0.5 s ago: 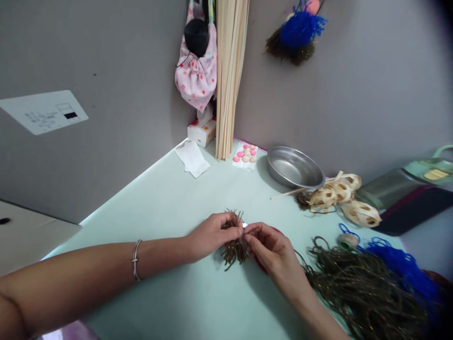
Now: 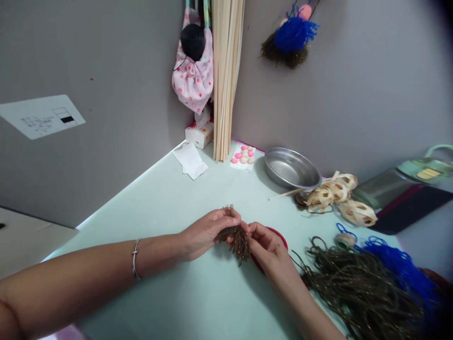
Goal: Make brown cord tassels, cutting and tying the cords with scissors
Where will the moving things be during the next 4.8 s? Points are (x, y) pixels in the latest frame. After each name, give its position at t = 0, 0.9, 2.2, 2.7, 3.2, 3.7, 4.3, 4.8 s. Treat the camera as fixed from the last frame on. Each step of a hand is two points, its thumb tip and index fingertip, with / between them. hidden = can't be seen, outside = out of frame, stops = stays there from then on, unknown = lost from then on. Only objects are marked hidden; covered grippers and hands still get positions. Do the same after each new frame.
left hand: (244, 220)/(239, 224) (246, 232)/(242, 226) (246, 226)/(241, 226) (246, 234)/(241, 231) (246, 235)/(241, 232) (245, 228)/(241, 229) stops
right hand: (242, 232)/(245, 240) (246, 229)/(247, 235) (244, 236)/(244, 242) (260, 223)/(262, 227) (248, 228)/(253, 248) (260, 222)/(260, 233) (249, 230)/(247, 235) (246, 231)/(247, 238)

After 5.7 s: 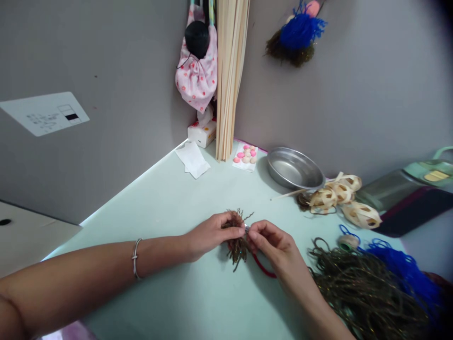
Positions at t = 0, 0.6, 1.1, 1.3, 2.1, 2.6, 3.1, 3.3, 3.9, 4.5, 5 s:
brown cord tassel: (236, 239) (236, 239) (237, 235) (239, 235) (236, 238) (236, 236) (236, 235) (236, 234) (234, 230) (235, 240) (234, 241)
left hand: (249, 231)/(243, 230) (245, 235)/(242, 234) (246, 225)/(243, 226) (246, 223)/(241, 224) (249, 232)/(244, 231) (248, 229)/(243, 228) (249, 229)/(246, 231) (248, 226)/(244, 228) (245, 221)/(241, 223) (250, 234)/(245, 231) (247, 236)/(243, 234)
right hand: (249, 229)/(250, 239) (246, 234)/(248, 233) (245, 233)/(247, 230) (246, 232)/(246, 233) (248, 230)/(251, 229) (249, 229)/(249, 229) (252, 228)/(250, 231) (246, 234)/(247, 242) (256, 225)/(252, 227) (250, 230)/(251, 248) (245, 233)/(245, 235)

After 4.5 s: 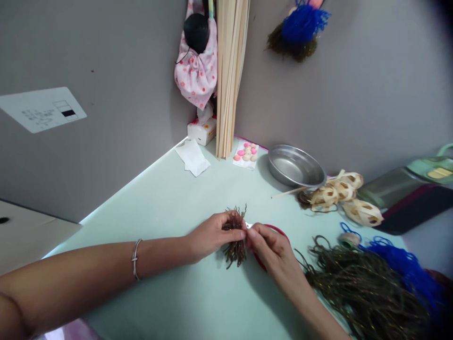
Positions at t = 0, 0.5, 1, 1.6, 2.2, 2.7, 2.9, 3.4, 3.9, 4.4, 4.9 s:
brown cord tassel: (235, 238) (235, 239) (234, 230) (234, 233) (234, 232) (239, 238) (235, 227) (234, 233) stops
left hand: (251, 232)/(245, 229) (248, 234)/(244, 232) (246, 219)/(243, 221) (249, 223)/(244, 226) (248, 221)/(244, 224) (255, 235)/(249, 229) (250, 223)/(247, 221) (251, 230)/(242, 228) (249, 229)/(244, 227) (246, 221)/(243, 223) (249, 225)/(244, 226)
right hand: (250, 228)/(252, 246) (246, 231)/(246, 233) (244, 232)/(245, 238) (246, 229)/(247, 232) (242, 232)/(247, 243) (257, 221)/(254, 221) (263, 219)/(259, 218) (257, 222)/(254, 238) (249, 227)/(248, 234) (246, 231)/(248, 238) (252, 225)/(250, 231)

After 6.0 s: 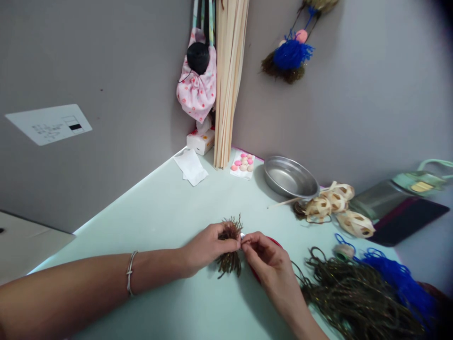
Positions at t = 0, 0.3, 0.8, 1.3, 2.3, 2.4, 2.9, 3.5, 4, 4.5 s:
brown cord tassel: (230, 248) (231, 243) (235, 252) (232, 240) (233, 244) (233, 244) (232, 245) (232, 238) (233, 245) (231, 243)
left hand: (244, 245)/(240, 243) (241, 234)/(237, 234) (249, 249)/(237, 242) (244, 236)/(241, 233) (246, 239)/(240, 238) (245, 240)/(240, 239) (244, 240)/(240, 239) (242, 226)/(237, 231) (246, 237)/(241, 241) (245, 236)/(240, 237)

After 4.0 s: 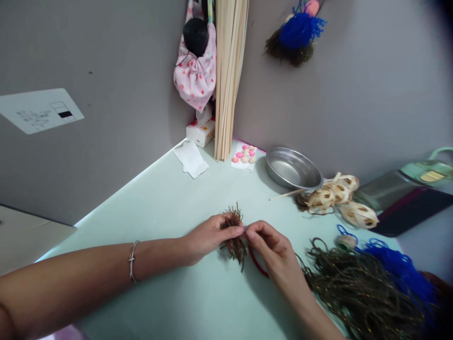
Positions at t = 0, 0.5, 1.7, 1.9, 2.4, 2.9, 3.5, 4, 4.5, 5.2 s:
left hand: (248, 228)/(243, 232) (247, 227)/(242, 228) (244, 218)/(240, 224) (243, 216)/(238, 222) (247, 227)/(241, 229) (252, 235)/(244, 237) (250, 225)/(242, 229) (247, 226)/(241, 229) (250, 232)/(245, 234) (248, 230)/(243, 229)
right hand: (247, 230)/(248, 241) (242, 234)/(243, 241) (238, 242)/(244, 246) (244, 233)/(246, 241) (245, 232)/(245, 242) (246, 233)/(251, 235) (250, 228)/(247, 230) (244, 237)/(244, 243) (258, 224)/(250, 229) (247, 231)/(249, 235)

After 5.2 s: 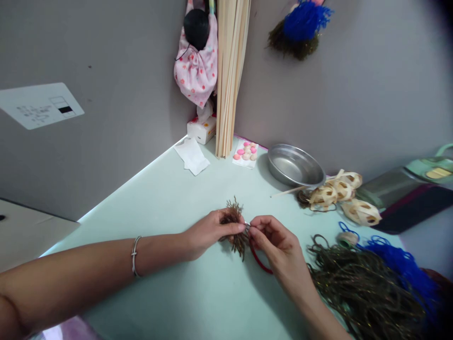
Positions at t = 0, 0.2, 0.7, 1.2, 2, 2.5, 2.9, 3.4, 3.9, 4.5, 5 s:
left hand: (250, 226)/(244, 225) (246, 219)/(242, 219) (247, 226)/(244, 224) (244, 229)/(244, 229) (243, 235)/(242, 226) (243, 209)/(242, 227) (250, 229)/(243, 228) (248, 221)/(240, 224) (244, 210)/(240, 216) (249, 224)/(242, 226) (250, 230)/(243, 228)
right hand: (249, 227)/(250, 231) (247, 227)/(246, 235) (248, 227)/(249, 238) (245, 233)/(248, 239) (243, 233)/(246, 239) (242, 230)/(244, 236) stops

